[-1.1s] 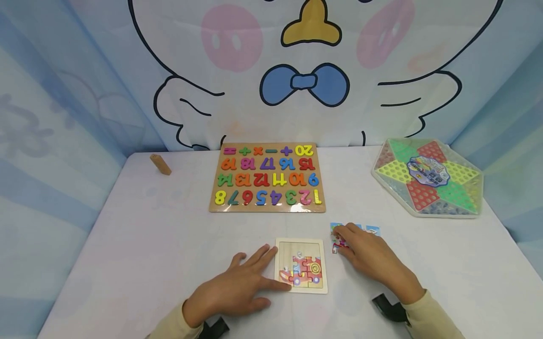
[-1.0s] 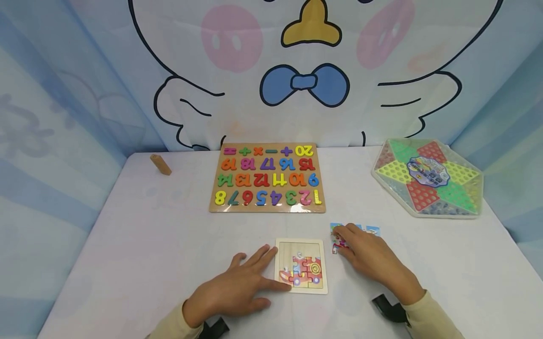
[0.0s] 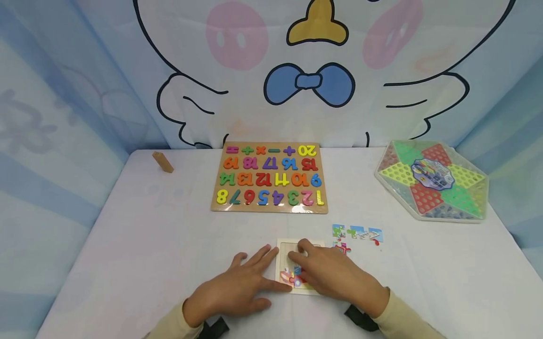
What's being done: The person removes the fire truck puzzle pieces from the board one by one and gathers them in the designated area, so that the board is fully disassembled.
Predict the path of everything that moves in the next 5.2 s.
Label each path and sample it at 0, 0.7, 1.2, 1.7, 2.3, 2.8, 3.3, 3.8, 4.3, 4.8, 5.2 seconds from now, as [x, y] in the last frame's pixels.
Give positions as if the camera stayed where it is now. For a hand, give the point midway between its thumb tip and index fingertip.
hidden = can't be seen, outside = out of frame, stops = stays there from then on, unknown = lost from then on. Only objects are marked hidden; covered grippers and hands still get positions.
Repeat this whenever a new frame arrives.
red and blue truck body puzzle piece: [298, 267] [301, 263] [301, 263] [301, 261] [305, 255] [368, 237] [361, 248] stops
right hand: [297, 266] [296, 262] [297, 265] [296, 263] [300, 257] [360, 238] [356, 248] [354, 247] [354, 244] stops

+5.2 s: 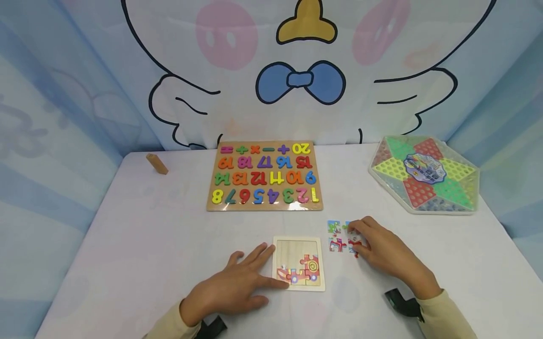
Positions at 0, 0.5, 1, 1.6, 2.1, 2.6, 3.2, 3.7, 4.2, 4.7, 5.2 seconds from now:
red puzzle piece with yellow hose: hidden [310, 264] [310, 264] [310, 264] [310, 264] [310, 264] [311, 264] [311, 260] [365, 235] [374, 248] [374, 248]
right hand: [350, 238] [320, 244] [305, 268] [308, 265] [306, 260] [307, 262] [307, 261] [310, 257] [362, 236] [370, 245] [370, 243]

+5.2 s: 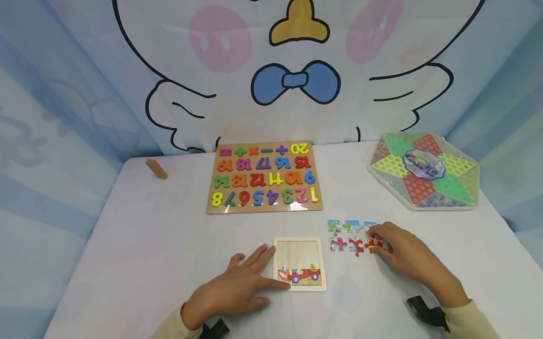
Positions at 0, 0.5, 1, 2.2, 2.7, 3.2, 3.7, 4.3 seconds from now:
truck bumper corner puzzle piece: [284, 274] [284, 274] [284, 274] [285, 275] [285, 275] [283, 274] [283, 274] [341, 235]
right hand: [371, 241] [371, 240] [371, 234] [286, 275] [286, 274] [282, 273] [279, 272] [332, 240]

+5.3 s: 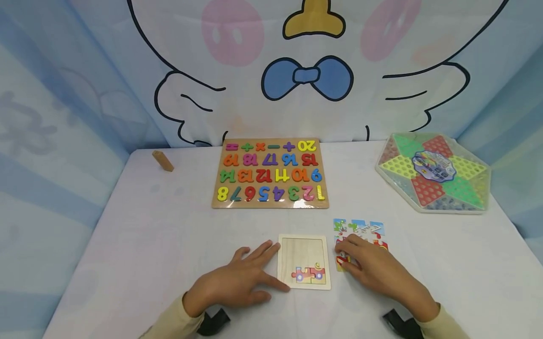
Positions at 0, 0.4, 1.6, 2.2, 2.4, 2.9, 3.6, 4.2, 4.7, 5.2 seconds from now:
truck front wheel puzzle piece: [300, 275] [300, 275] [300, 275] [300, 275] [300, 275] [299, 277] [300, 277] [298, 277] [309, 261] [368, 250]
right hand: [337, 259] [339, 258] [339, 255] [314, 259] [300, 272] [302, 278] [300, 274] [298, 274] [309, 258] [365, 249]

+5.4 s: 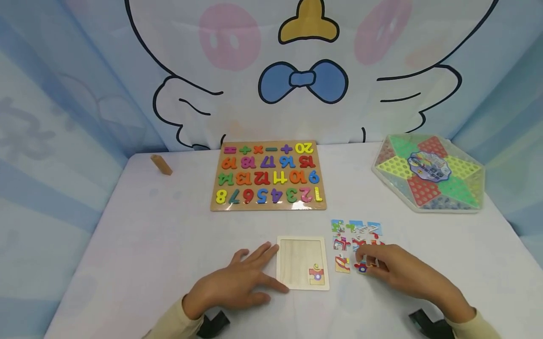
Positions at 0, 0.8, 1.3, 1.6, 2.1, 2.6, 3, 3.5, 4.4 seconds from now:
right hand: [359, 266] [356, 261] [357, 260] [357, 260] [348, 254] [304, 278] [305, 280] [313, 276] [314, 275]

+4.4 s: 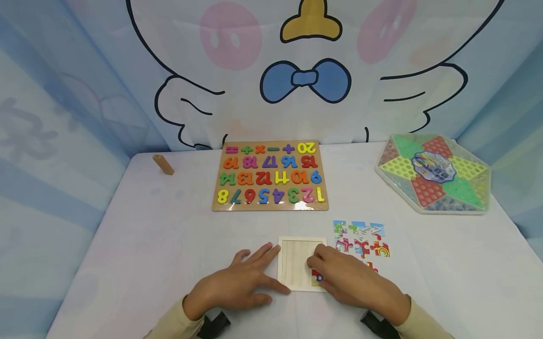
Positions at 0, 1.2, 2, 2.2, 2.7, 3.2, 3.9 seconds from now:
truck rear wheel puzzle piece: [317, 277] [314, 277] [387, 261] stops
right hand: [316, 276] [309, 278] [379, 265] [381, 269] [380, 265] [382, 261] [383, 262]

